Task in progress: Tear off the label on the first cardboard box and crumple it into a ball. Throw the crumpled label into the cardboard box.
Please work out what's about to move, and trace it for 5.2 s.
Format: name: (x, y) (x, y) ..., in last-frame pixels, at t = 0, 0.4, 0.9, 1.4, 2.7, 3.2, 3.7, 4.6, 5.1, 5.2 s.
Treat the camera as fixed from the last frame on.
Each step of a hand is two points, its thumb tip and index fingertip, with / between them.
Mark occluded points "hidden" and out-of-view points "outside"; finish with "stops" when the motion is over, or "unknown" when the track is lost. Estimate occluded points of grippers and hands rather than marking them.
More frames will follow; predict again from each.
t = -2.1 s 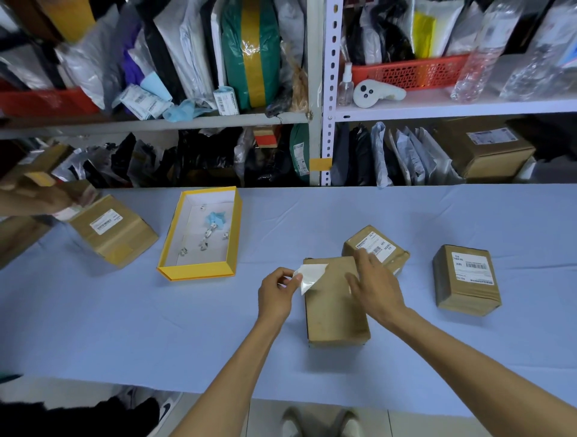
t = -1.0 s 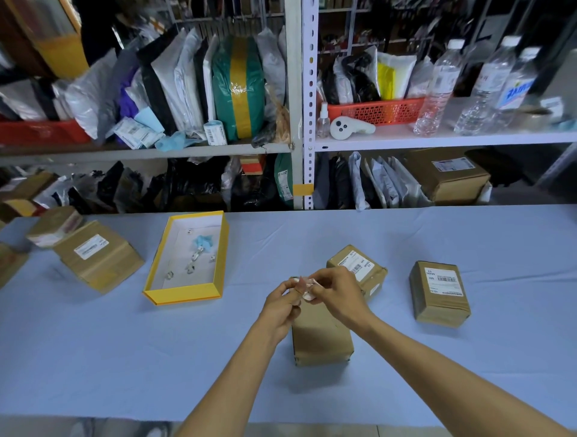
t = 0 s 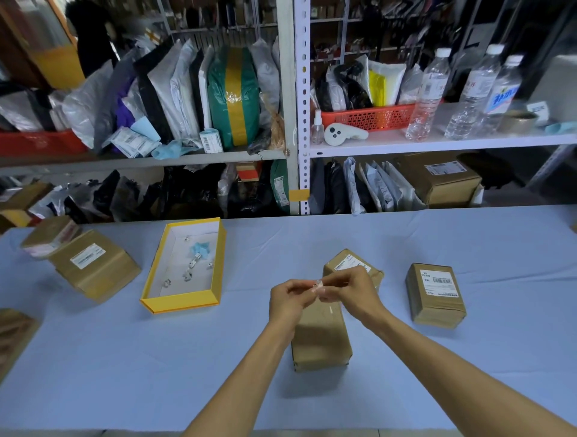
white shipping label: (318, 286) (340, 270) (357, 266) (371, 268) outside outside outside outside hidden hidden
left hand: (320, 289)/(317, 284) (344, 276)/(342, 266) (358, 269)/(358, 263) (373, 272)/(377, 265) outside outside outside outside outside outside
right hand: (317, 290)/(316, 285) (343, 266)/(339, 270) (363, 268)/(355, 264) (374, 267)/(373, 264) outside outside outside outside outside outside

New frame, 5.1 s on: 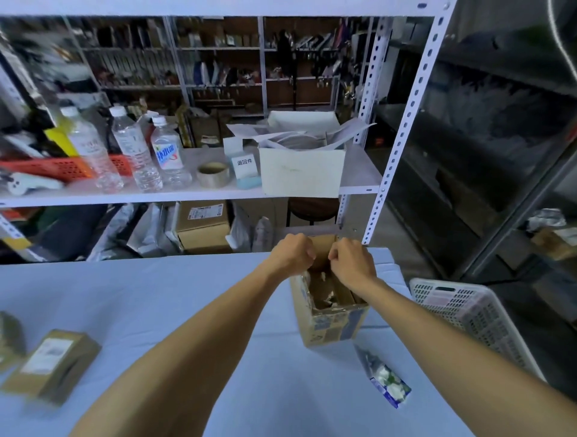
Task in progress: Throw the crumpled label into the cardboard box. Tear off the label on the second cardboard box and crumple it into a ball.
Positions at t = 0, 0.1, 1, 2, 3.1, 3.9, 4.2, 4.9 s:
left hand: (304, 254)/(314, 258) (302, 255)/(310, 257) outside outside outside outside outside outside
right hand: (339, 257)/(331, 257) (336, 257)/(328, 258) outside/(0, 365) outside outside outside outside outside

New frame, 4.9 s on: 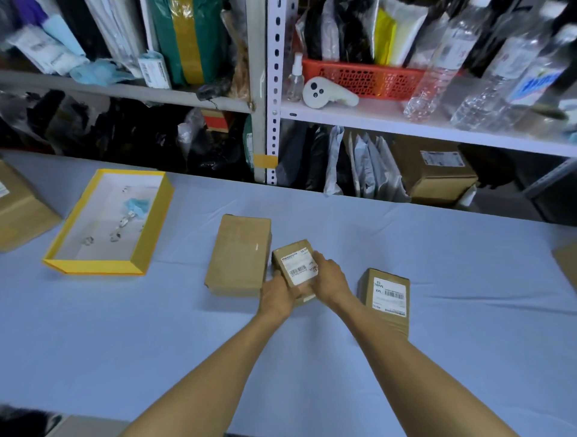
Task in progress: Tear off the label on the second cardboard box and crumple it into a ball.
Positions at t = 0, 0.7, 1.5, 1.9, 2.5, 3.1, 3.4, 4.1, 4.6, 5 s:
small brown cardboard box: (298, 270) (306, 299) (308, 313) (310, 321) stops
white barcode shipping label: (299, 266) (307, 297) (310, 312) (310, 319) stops
left hand: (301, 287)/(289, 272) (289, 324)/(298, 292) (293, 343)/(288, 308) (296, 349)/(290, 307) (294, 347)/(298, 306) (299, 326)/(298, 309) (300, 310)/(299, 310) stops
right hand: (311, 278)/(314, 257) (321, 329)/(321, 286) (317, 345)/(330, 296) (320, 352)/(329, 305) stops

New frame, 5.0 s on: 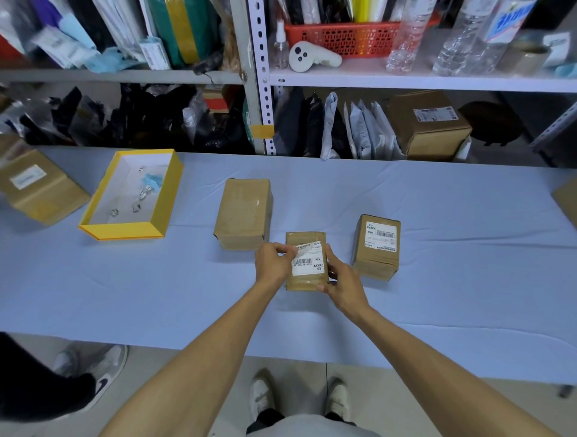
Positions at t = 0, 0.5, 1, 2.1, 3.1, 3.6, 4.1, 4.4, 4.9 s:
white barcode shipping label: (307, 259) (308, 258) (309, 258) (310, 258) (318, 256) (312, 251) (284, 256) (265, 225) (266, 217)
left hand: (294, 247)/(295, 251) (294, 245)/(294, 249) (294, 244)/(295, 250) (304, 241)/(298, 249) (305, 238)/(305, 247) (297, 236)/(298, 245) (290, 255)/(272, 251) (290, 260)/(265, 234) (296, 277)/(265, 232)
right hand: (317, 281)/(325, 241) (318, 285)/(320, 242) (319, 285)/(321, 242) (320, 284)/(319, 243) (322, 285)/(318, 244) (321, 287)/(321, 245) (300, 279)/(329, 230) (304, 280)/(325, 233) (318, 253)/(325, 243)

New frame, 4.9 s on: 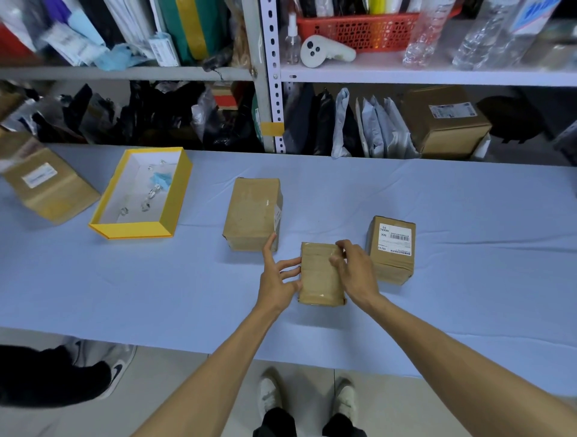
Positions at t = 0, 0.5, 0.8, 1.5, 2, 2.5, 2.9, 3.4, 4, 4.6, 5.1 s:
white barcode shipping label: (277, 219) (274, 229) (275, 228) (283, 216) (305, 215) (311, 230) (322, 235) (340, 229) (339, 231) (337, 228) (351, 228)
left hand: (307, 281)/(275, 234) (298, 290)/(273, 239) (301, 290)/(274, 240) (308, 280)/(285, 231) (301, 258)/(297, 224) (313, 238)/(303, 222) (316, 236)/(306, 223) (331, 233)/(332, 231) (338, 234)/(337, 226) (333, 228)/(340, 223) (353, 237)/(347, 225)
right hand: (330, 256)/(337, 246) (313, 283)/(328, 243) (328, 269)/(333, 251) (327, 286)/(337, 251) (342, 255)/(334, 245) (319, 238)/(319, 207) (318, 237)/(316, 231) (336, 231)/(337, 230) (341, 232)/(340, 223) (340, 224)/(340, 218) (352, 229)/(356, 219)

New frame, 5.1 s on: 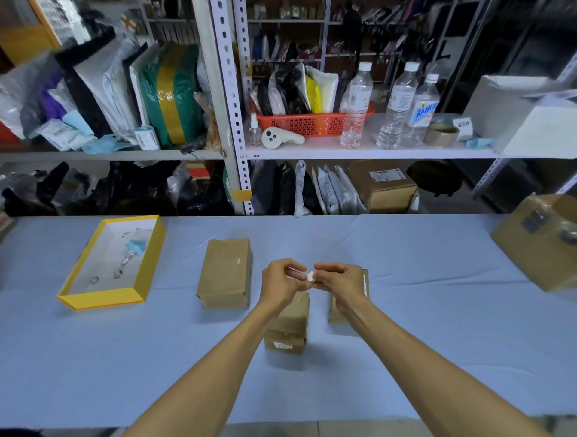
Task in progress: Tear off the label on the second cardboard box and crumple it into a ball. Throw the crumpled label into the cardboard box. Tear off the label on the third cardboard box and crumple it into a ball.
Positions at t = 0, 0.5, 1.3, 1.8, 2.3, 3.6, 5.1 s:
white barcode shipping label: (310, 277) (344, 268) outside outside outside hidden hidden
left hand: (313, 284)/(307, 275) (347, 269)/(344, 265) outside outside outside outside (338, 340)/(330, 325)
right hand: (312, 278)/(315, 269) (347, 269)/(347, 263) outside outside outside outside (366, 313)/(351, 307)

